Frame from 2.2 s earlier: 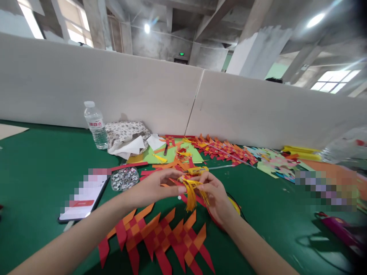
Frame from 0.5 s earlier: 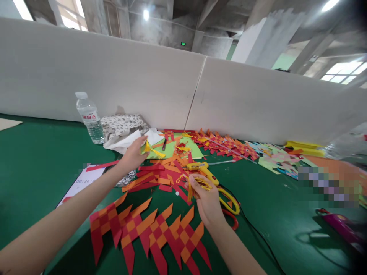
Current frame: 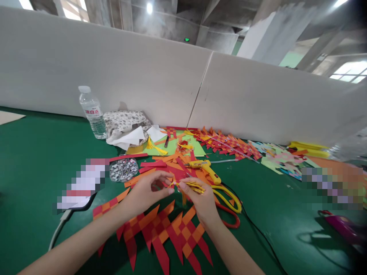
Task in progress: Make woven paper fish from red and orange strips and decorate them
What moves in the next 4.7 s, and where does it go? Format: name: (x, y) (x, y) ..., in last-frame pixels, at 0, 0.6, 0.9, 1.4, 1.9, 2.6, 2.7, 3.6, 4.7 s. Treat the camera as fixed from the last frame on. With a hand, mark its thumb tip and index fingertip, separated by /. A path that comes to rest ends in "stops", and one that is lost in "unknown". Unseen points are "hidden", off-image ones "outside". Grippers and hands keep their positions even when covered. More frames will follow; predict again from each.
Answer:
chain of woven red and orange paper fish: (153, 226) (153, 226) (153, 226) (153, 226) (153, 226) (153, 226) (153, 226) (153, 226) (141, 227)
yellow tassel: (193, 186) (192, 188) (191, 187) (171, 188) (170, 186) (170, 186) (170, 186) (183, 188) (191, 183)
left hand: (175, 188)/(175, 177) (165, 179)/(163, 177) (164, 179)/(160, 178) (165, 188)/(164, 185) (168, 192)/(167, 189) (167, 194)/(166, 196) (166, 194)/(167, 196) (162, 186)/(162, 191) (155, 230)/(160, 230)
right hand: (182, 182)/(182, 181) (180, 182)/(181, 183) (180, 182)/(181, 183) (176, 186)/(170, 185) (174, 189)/(174, 184) (171, 192)/(172, 188) (171, 192)/(172, 188) (188, 180)/(185, 178) (193, 178)/(191, 171)

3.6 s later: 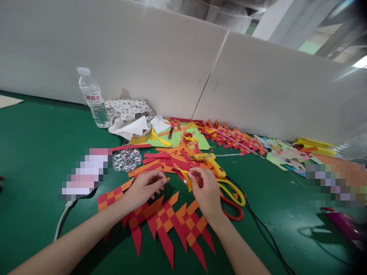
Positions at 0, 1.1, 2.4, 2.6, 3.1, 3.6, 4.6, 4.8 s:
chain of woven red and orange paper fish: (157, 217) (146, 216) (150, 214) (150, 214) (147, 211) stops
yellow tassel: (188, 180) (197, 176) (207, 175) (210, 184) (204, 213) (208, 226) (197, 236) (197, 235)
left hand: (168, 178)/(167, 182) (161, 221)/(166, 220) (174, 176)/(173, 178) (165, 177)/(165, 179) (106, 177)/(108, 177) (102, 175)/(107, 176) (190, 265)/(192, 238) (191, 263)/(193, 236)
right hand: (193, 172)/(190, 170) (199, 171)/(197, 163) (212, 170)/(211, 166) (212, 171)/(210, 168) (209, 205)/(202, 207) (216, 220)/(208, 223) (210, 236)/(196, 236) (210, 235)/(195, 232)

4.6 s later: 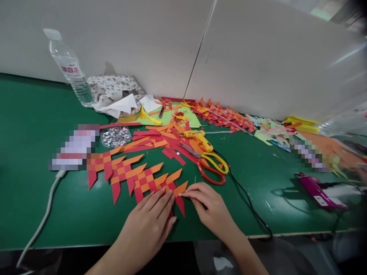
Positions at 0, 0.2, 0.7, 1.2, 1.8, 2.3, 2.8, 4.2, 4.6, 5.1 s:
yellow tassel: (182, 195) (182, 194) (183, 194) (181, 193) (181, 194) (181, 194) (181, 194) (197, 197) stops
left hand: (175, 215)/(178, 197) (176, 214)/(180, 196) (177, 210)/(180, 194) (176, 212)/(180, 193) (175, 212)/(179, 195) (175, 211)/(178, 194) (176, 212)/(180, 193) (179, 215)/(182, 195) (178, 207)/(179, 197) (176, 188)/(176, 192)
right hand: (194, 195)/(181, 195) (194, 194)/(181, 193) (190, 193)/(185, 195) (187, 190)/(184, 194) (187, 196)/(181, 194) (190, 194)/(183, 193) (190, 197)/(181, 194) (196, 139)/(205, 132) (198, 140)/(203, 132) (199, 142)/(201, 138)

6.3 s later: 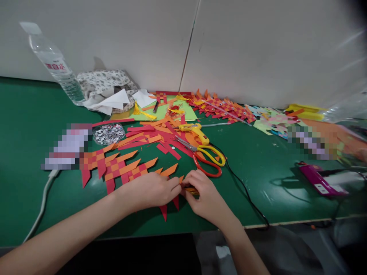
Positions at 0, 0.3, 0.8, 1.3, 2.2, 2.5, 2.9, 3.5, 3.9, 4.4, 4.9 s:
left hand: (169, 185)/(173, 187) (171, 186)/(173, 187) (170, 185)/(171, 187) (169, 185)/(170, 187) (175, 184)/(174, 185) (173, 183)/(172, 185) (169, 182)/(171, 186) (175, 184)/(174, 185) (170, 181)/(172, 185) (172, 185)/(169, 185) (168, 180)/(167, 181)

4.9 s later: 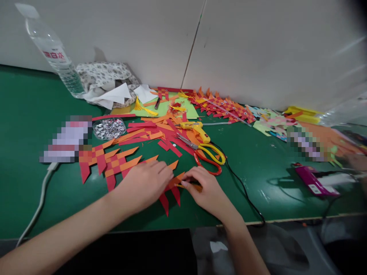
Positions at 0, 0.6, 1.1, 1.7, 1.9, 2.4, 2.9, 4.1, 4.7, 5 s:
yellow tassel: (192, 186) (187, 188) (190, 189) (192, 191) (193, 190) (195, 193) (193, 190) (194, 193) (183, 187) (179, 187)
left hand: (170, 177)/(168, 178) (185, 213)/(183, 186) (185, 214)/(182, 188) (185, 213)/(184, 186) (185, 213)/(183, 186) (184, 213)/(182, 187) (184, 212)/(183, 186) (184, 212)/(183, 186) (182, 212)/(174, 186) (181, 212)/(173, 186)
right hand: (185, 180)/(185, 183) (182, 182)/(180, 184) (179, 181)/(177, 185) (179, 179)/(178, 184) (180, 180)/(177, 186) (177, 181)/(175, 183) (179, 179)/(178, 183) (180, 180)/(176, 185) (180, 180)/(179, 182) (180, 184)/(177, 185)

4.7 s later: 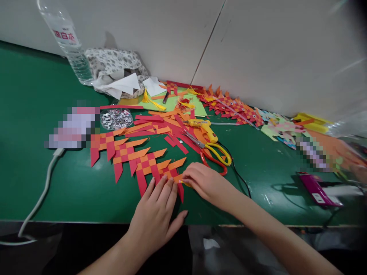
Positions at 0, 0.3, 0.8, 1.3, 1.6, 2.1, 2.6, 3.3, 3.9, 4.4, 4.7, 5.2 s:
chain of woven red and orange paper fish: (139, 163) (139, 163) (139, 163) (139, 163) (139, 163) (173, 164) (191, 166) (188, 165) (186, 162) (186, 162) (187, 164) (188, 165)
yellow tassel: (188, 184) (183, 184) (186, 184) (189, 184) (195, 185) (231, 171) (240, 177) stops
left hand: (186, 209)/(179, 182) (185, 210)/(179, 183) (185, 210)/(179, 184) (187, 210)/(181, 181) (193, 211)/(182, 182) (147, 195)/(149, 171) (131, 156)/(136, 150) (129, 146)/(133, 150) (132, 142)/(133, 150) (134, 144)/(135, 151) (135, 146)/(137, 152) (135, 147)/(136, 152)
right hand: (186, 178)/(184, 179) (186, 181)/(182, 182) (183, 175)/(184, 182) (187, 172)/(187, 176) (191, 183)/(192, 184) (232, 170)/(230, 171) (156, 158)/(153, 157) (140, 151)/(139, 143) (142, 143)/(151, 141) (141, 144)/(153, 142) (142, 145)/(152, 147) (143, 143)/(156, 147)

